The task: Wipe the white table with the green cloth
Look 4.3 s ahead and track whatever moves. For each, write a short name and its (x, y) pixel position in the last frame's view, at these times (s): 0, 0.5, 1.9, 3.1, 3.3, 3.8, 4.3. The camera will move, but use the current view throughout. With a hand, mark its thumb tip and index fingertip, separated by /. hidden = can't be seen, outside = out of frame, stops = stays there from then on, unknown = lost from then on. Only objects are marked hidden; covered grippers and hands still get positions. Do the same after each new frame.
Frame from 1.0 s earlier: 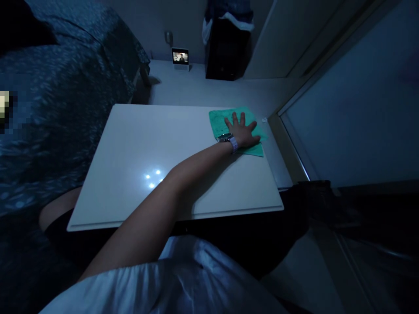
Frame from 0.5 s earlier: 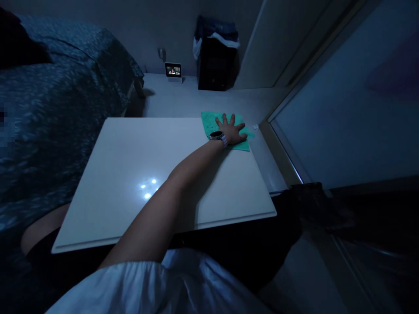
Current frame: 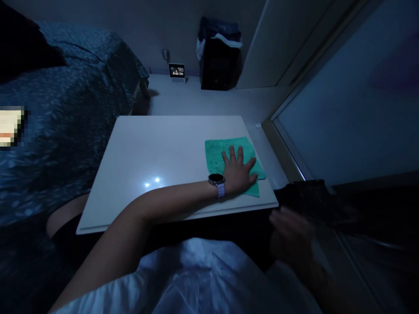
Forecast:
green cloth: (233, 164) (238, 186) (248, 189) (245, 161) (250, 186) (232, 151) (221, 135)
left hand: (257, 176)/(254, 158) (248, 260)/(253, 247) (184, 245)/(190, 237) (179, 241)/(190, 235) stops
right hand: (268, 214)/(262, 207) (229, 197)/(227, 175) (243, 194)/(246, 175) (238, 154)/(247, 140) (244, 180)/(253, 163) (215, 149)/(225, 133) (207, 133)/(216, 119)

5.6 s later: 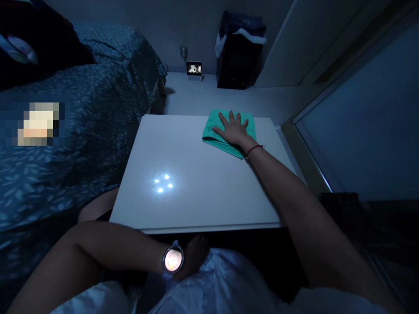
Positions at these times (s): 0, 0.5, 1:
green cloth: (228, 133) (230, 181) (211, 167)
right hand: (212, 128)/(220, 113) (211, 194)/(210, 165) (192, 176)/(192, 152)

